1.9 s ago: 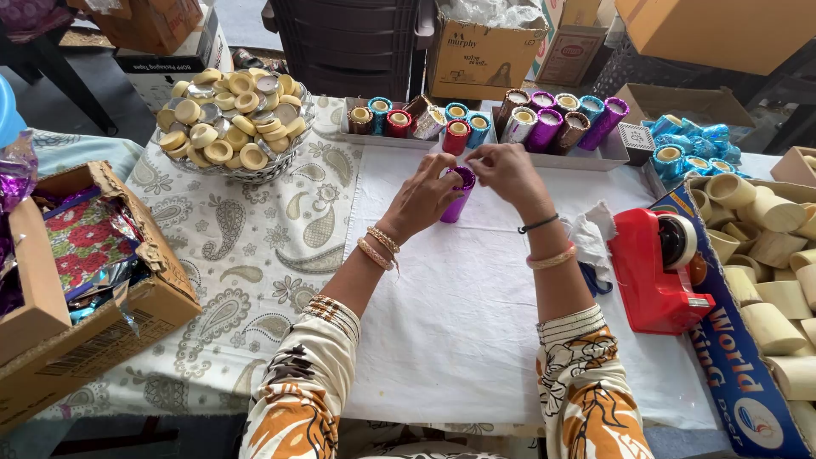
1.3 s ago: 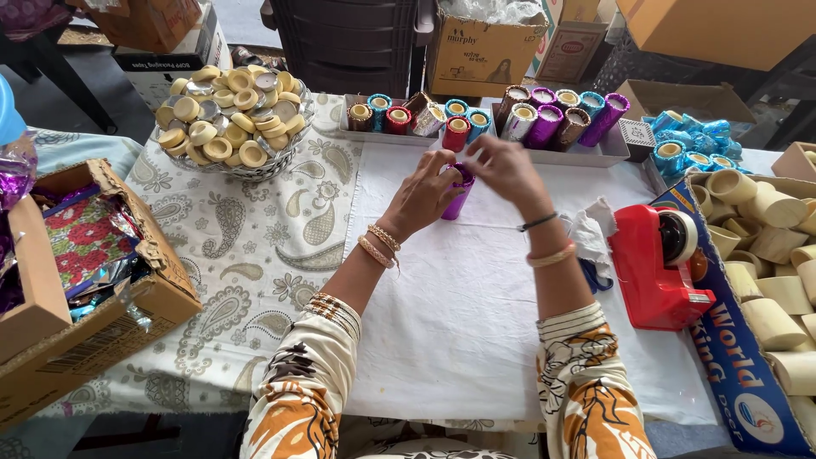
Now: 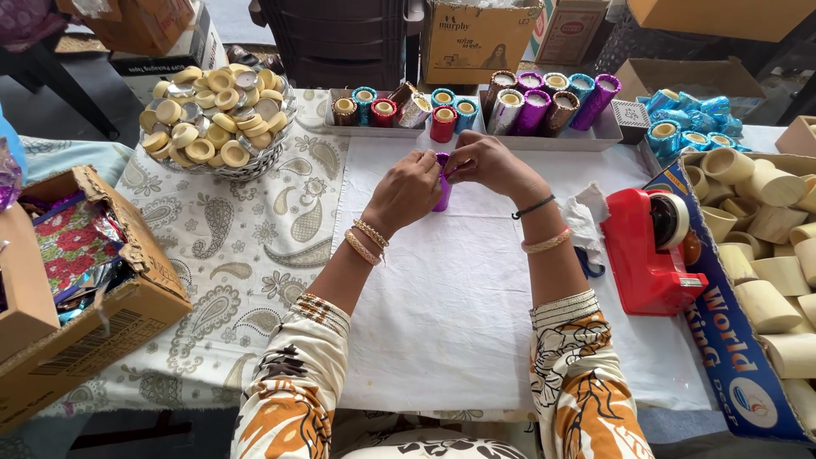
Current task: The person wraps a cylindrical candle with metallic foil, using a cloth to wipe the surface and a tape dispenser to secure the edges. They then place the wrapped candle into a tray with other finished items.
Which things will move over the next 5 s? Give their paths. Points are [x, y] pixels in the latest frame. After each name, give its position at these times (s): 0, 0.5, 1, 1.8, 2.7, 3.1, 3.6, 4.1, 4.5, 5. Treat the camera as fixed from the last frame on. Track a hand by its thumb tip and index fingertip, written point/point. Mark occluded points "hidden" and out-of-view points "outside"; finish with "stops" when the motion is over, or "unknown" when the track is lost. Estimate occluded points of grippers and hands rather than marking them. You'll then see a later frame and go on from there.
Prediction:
left hand: [443, 177]/[433, 173] [434, 160]/[429, 153] [427, 159]/[435, 151] [427, 174]/[440, 163] [437, 174]/[442, 168] [437, 175]/[442, 167] [438, 176]/[441, 167] [445, 179]/[444, 172] stops
right hand: [447, 183]/[446, 171] [447, 185]/[448, 174] [447, 184]/[445, 172] [448, 185]/[446, 173] [448, 184]/[440, 166] [455, 179]/[450, 168] [454, 182]/[448, 167] [450, 159]/[450, 152] [444, 156]/[447, 153] [453, 190]/[450, 165]

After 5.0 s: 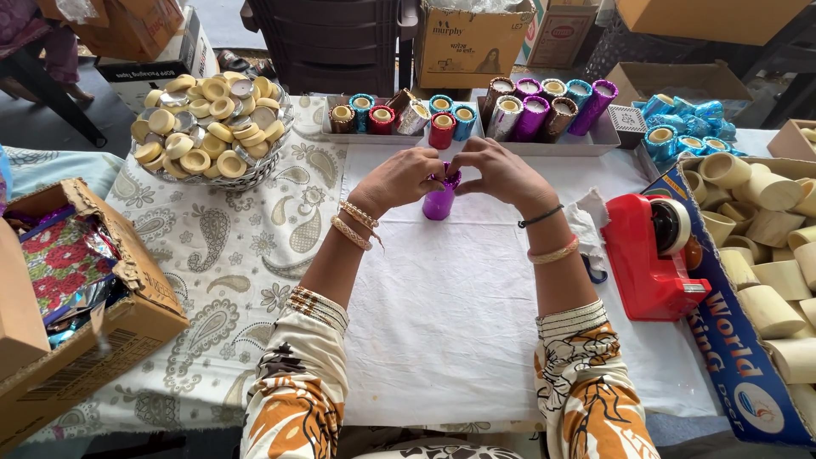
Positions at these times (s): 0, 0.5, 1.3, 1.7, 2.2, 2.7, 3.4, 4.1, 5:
left hand: [442, 189]/[442, 182] [441, 196]/[448, 177] [441, 187]/[443, 175] [441, 190]/[443, 174] [440, 191]/[446, 150] [442, 152]/[442, 144] [450, 167]/[442, 164] [447, 186]/[440, 171] [444, 185]/[448, 177]

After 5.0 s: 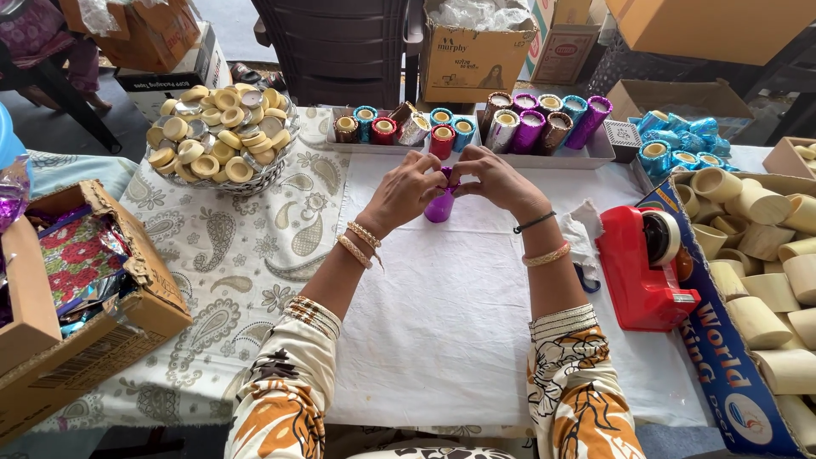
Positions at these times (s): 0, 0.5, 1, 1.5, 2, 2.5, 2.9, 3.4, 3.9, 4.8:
small round cream candle insert: hidden hidden hidden hidden hidden [433, 161] [443, 173] stops
left hand: [440, 193]/[444, 185] [444, 194]/[439, 184] [439, 195]/[438, 173] [206, 154]/[184, 144] [202, 129]/[181, 129] [444, 168]/[430, 150] [450, 181]/[440, 156] [452, 187]/[445, 157] stops
right hand: [451, 197]/[450, 184] [444, 196]/[442, 182] [446, 200]/[443, 186] [443, 200]/[443, 187] [444, 201]/[446, 187] [445, 202]/[446, 188] [460, 192]/[460, 176] [455, 195]/[457, 172] [454, 195]/[455, 172] [558, 221]/[559, 204]

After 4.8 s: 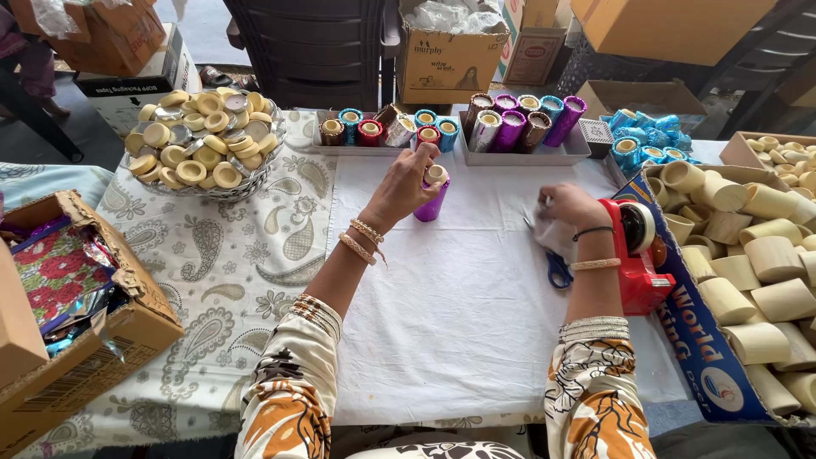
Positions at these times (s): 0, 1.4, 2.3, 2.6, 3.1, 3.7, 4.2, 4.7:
white wiping cloth: [553, 231] [457, 167] [528, 219] [537, 213] stops
left hand: [443, 186]/[438, 157] [455, 185]/[444, 153] [441, 183]/[429, 153] [440, 187]/[432, 158] [441, 186]/[433, 173] [432, 182]/[429, 177] [437, 185]/[435, 180] [431, 176]/[433, 173]
right hand: [541, 216]/[541, 201] [461, 148]/[451, 160] [518, 203]/[521, 196] [502, 183]/[504, 173] [445, 182]/[444, 171] [442, 183]/[441, 173] [444, 180]/[439, 175] [448, 181]/[441, 181]

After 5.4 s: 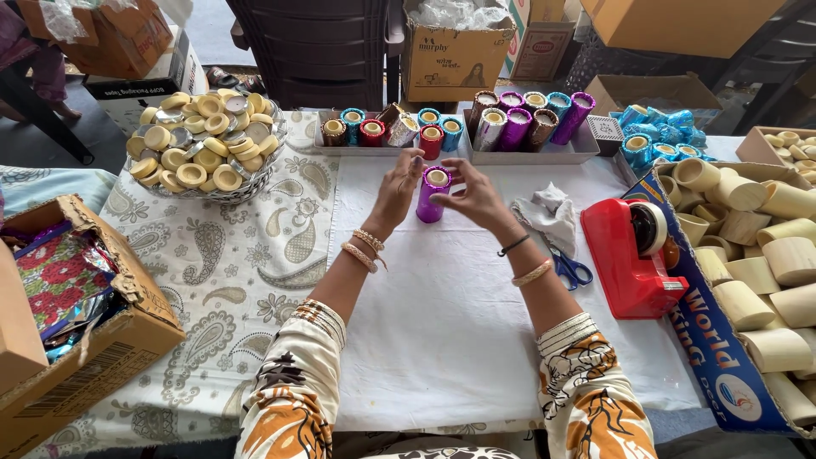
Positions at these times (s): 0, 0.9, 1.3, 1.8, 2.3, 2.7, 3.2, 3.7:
purple foil-wrapped candle: [432, 196] [571, 114] [565, 111] [552, 118] [553, 131] stops
small round cream candle insert: [436, 177] [576, 92] [574, 92] [558, 103] [558, 113] stops
left hand: [422, 159]/[425, 159] [412, 171]/[428, 170] [416, 169]/[434, 171] [418, 169]/[433, 170] [423, 169]/[435, 169] [440, 193]/[438, 192] [404, 197]/[396, 186] outside
right hand: [431, 200]/[441, 164] [558, 123]/[579, 91] [557, 121]/[573, 92] [547, 129]/[566, 99] [569, 111]/[592, 93] [594, 168]/[604, 162] [544, 265]/[545, 238] [560, 244]/[558, 245]

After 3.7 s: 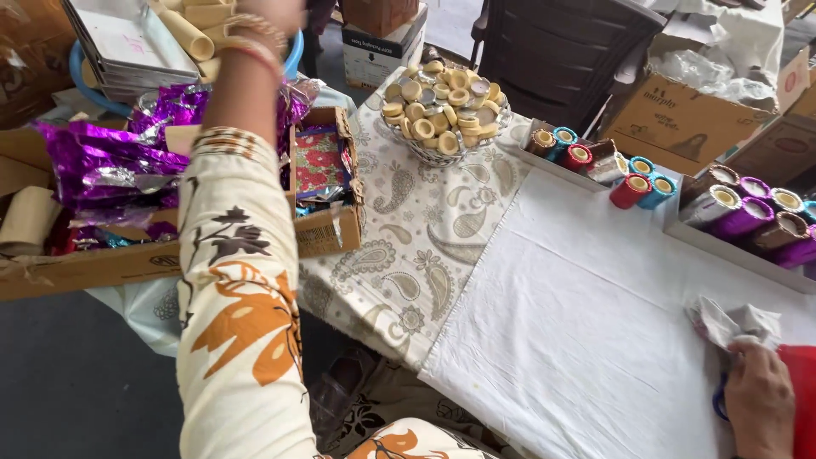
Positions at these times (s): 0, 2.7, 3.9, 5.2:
white wiping cloth: [736, 325] [728, 349] [786, 335] [609, 230]
bare cream cylindrical candle: hidden hidden [462, 38] [586, 221]
left hand: [297, 11]/[294, 5] [276, 45]/[280, 43] [456, 14]/[468, 7] [577, 241]/[590, 222]
right hand: [741, 358]/[738, 358] [742, 388]/[733, 384] outside [619, 215]/[625, 209]

